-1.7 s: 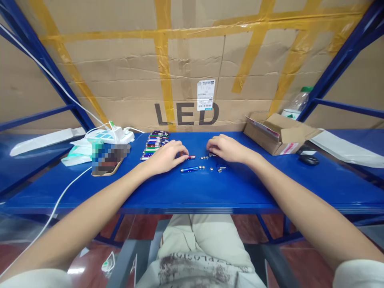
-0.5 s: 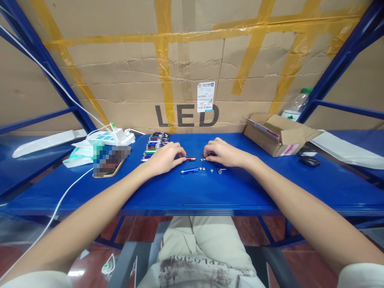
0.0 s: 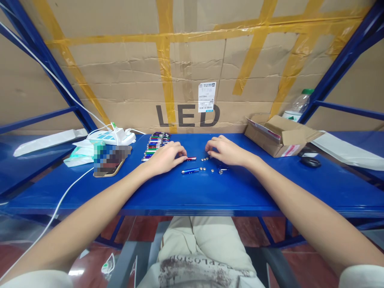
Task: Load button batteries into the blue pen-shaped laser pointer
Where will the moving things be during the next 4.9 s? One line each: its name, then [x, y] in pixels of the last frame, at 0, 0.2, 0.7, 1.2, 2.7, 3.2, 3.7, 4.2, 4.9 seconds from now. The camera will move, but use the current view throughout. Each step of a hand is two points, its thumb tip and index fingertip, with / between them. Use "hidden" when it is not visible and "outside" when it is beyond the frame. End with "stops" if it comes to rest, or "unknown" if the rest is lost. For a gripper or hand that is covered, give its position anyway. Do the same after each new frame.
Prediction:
right hand: [209, 152]/[208, 154] [212, 149]/[208, 151] [209, 151]/[208, 154] [206, 152]/[202, 156] [211, 148]/[210, 152] [210, 146]/[211, 151] [210, 147]/[211, 151] [212, 147]/[211, 150] [212, 144]/[212, 145]

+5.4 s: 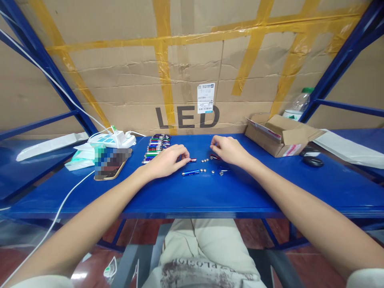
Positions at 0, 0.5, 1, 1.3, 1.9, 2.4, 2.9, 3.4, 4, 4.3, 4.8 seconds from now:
blue pen-shaped laser pointer: [191, 172] [191, 172] [191, 172] [191, 172] [192, 172] [192, 171] [194, 166] stops
left hand: [191, 159]/[188, 161] [190, 159]/[188, 161] [191, 159]/[189, 161] [191, 158]/[189, 161] [196, 171]/[194, 168] [195, 172]/[194, 171] [196, 164]/[195, 162] stops
right hand: [213, 146]/[212, 147] [213, 146]/[212, 148] [213, 146]/[212, 148] [213, 146]/[212, 149] [213, 146]/[211, 148] [212, 147]/[211, 149] [211, 148]/[209, 150] [202, 171]/[204, 171] [203, 169]/[204, 171] [200, 165]/[204, 169] [199, 164]/[203, 168]

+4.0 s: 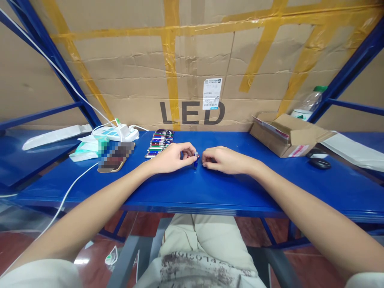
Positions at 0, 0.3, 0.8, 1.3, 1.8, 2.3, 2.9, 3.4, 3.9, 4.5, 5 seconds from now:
blue pen-shaped laser pointer: [196, 161] [196, 161] [195, 161] [195, 162] [196, 161] [196, 161] [196, 161] [196, 161] [195, 162] [193, 154] [192, 152]
left hand: [198, 159]/[196, 157] [198, 158]/[195, 157] [198, 158]/[196, 157] [198, 158]/[195, 157] [198, 158]/[195, 157] [198, 157]/[195, 156] [198, 158]/[195, 157] [198, 158]/[196, 157] [198, 158]/[196, 157] [195, 154]/[193, 153] [194, 149]/[192, 148]
right hand: [206, 165]/[207, 168] [203, 162]/[207, 166] [202, 161]/[206, 165] [202, 160]/[205, 165] [204, 164]/[206, 168] [207, 169]/[212, 168] [208, 165]/[211, 168] [215, 172]/[220, 171] [214, 168]/[217, 170] [207, 169]/[205, 162] [208, 168]/[204, 163]

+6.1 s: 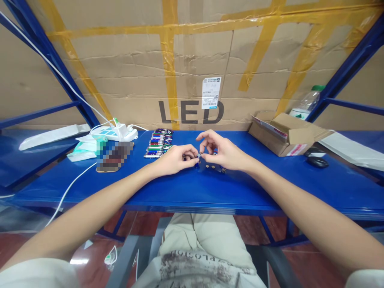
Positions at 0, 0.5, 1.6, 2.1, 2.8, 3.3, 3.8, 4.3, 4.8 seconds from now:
silver button battery: [208, 166] [208, 166] [208, 166] [206, 161] [202, 153] [200, 155] hidden hidden hidden
silver button battery: [213, 166] [213, 166] [213, 166] [213, 166] [213, 166] [213, 166] [213, 166] [209, 161] [205, 156]
right hand: [204, 158]/[198, 142] [202, 158]/[196, 141] [205, 152]/[201, 140] [211, 168]/[204, 160] [206, 154]/[205, 143] [204, 157]/[201, 145] [210, 154]/[207, 147] [215, 169]/[209, 164] [210, 159]/[207, 152]

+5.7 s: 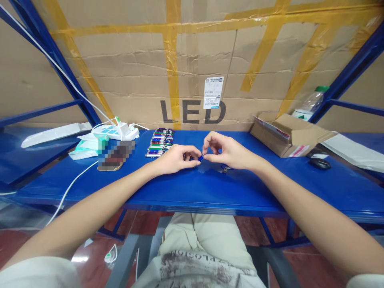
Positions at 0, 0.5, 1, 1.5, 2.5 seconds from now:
metal end cap with keychain clip: [226, 170] [226, 170] [226, 170] [220, 163] [206, 150]
left hand: [201, 164]/[201, 160] [200, 160]/[199, 154] stops
right hand: [206, 158]/[206, 150] [211, 152]/[208, 147] [215, 158]/[218, 159] [221, 173]/[219, 172] [206, 151]/[207, 151]

